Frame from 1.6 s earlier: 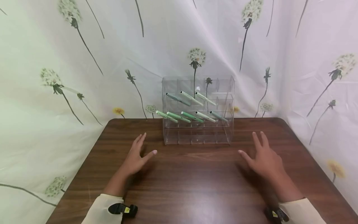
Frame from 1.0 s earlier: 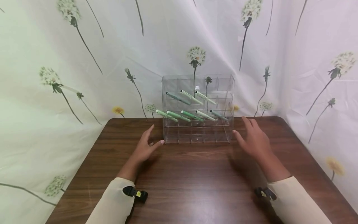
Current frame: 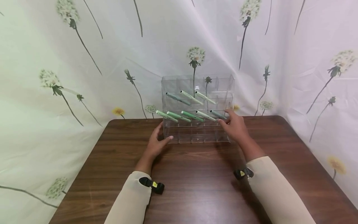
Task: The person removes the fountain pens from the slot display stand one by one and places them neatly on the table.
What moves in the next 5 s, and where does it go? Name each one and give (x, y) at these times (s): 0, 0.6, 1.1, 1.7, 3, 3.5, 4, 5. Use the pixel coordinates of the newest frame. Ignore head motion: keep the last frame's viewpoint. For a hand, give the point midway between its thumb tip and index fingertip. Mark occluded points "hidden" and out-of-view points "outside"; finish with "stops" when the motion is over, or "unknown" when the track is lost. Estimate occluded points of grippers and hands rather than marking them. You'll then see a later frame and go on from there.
grey-teal fountain pen: (219, 115) (219, 115) (218, 115) (218, 114) (218, 108) (219, 102) (217, 109) (196, 136)
right hand: (214, 115) (212, 113) (210, 116) (208, 115) (210, 109) (211, 103) (208, 113) (188, 131)

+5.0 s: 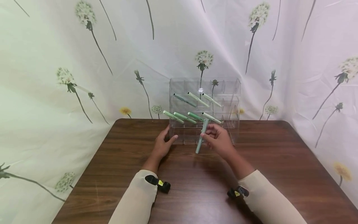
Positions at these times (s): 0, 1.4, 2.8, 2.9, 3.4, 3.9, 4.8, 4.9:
grey-teal fountain pen: (202, 136) (180, 159) (176, 165) stops
right hand: (195, 131) (174, 148) (168, 154) (168, 154) (168, 153) (171, 151) (181, 147) (184, 145)

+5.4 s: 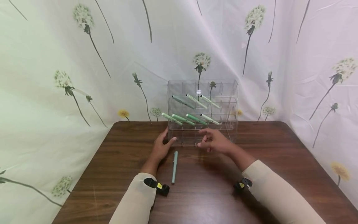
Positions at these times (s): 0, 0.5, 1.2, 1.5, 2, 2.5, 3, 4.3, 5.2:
pale mint-white fountain pen: (210, 119) (210, 119) (210, 119) (210, 119) (209, 119) (209, 117) (212, 111) (211, 122) (199, 139)
right hand: (191, 138) (200, 128) (201, 120) (201, 120) (199, 119) (199, 118) (203, 111) (205, 112) (191, 129)

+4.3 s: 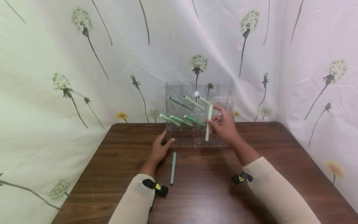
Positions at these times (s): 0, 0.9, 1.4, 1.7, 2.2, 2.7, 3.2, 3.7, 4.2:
pale mint-white fountain pen: (209, 123) (197, 140) (191, 148) (189, 152) (185, 156) (183, 160) (182, 162) (181, 163) (180, 166)
right hand: (202, 113) (189, 130) (183, 138) (181, 142) (177, 146) (176, 150) (174, 152) (173, 153) (171, 156)

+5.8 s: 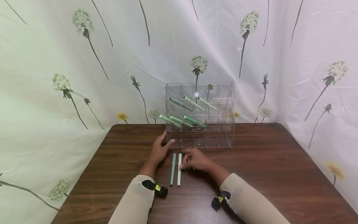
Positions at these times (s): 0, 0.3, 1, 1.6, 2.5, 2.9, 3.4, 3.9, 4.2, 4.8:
right hand: (173, 158) (174, 157) (179, 149) (185, 134) (187, 121) (187, 121) (185, 121) (184, 120) (184, 120) (187, 119)

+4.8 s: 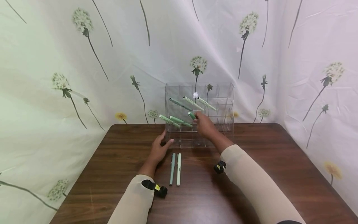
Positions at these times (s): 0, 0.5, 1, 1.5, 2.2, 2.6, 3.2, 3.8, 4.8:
bright green fountain pen: (195, 118) (194, 118) (190, 116) (188, 114) (188, 131) (187, 139) (187, 150) (186, 157) (185, 163)
right hand: (187, 119) (186, 116) (183, 111) (181, 108) (178, 119) (177, 128) (178, 138) (177, 147) (176, 152)

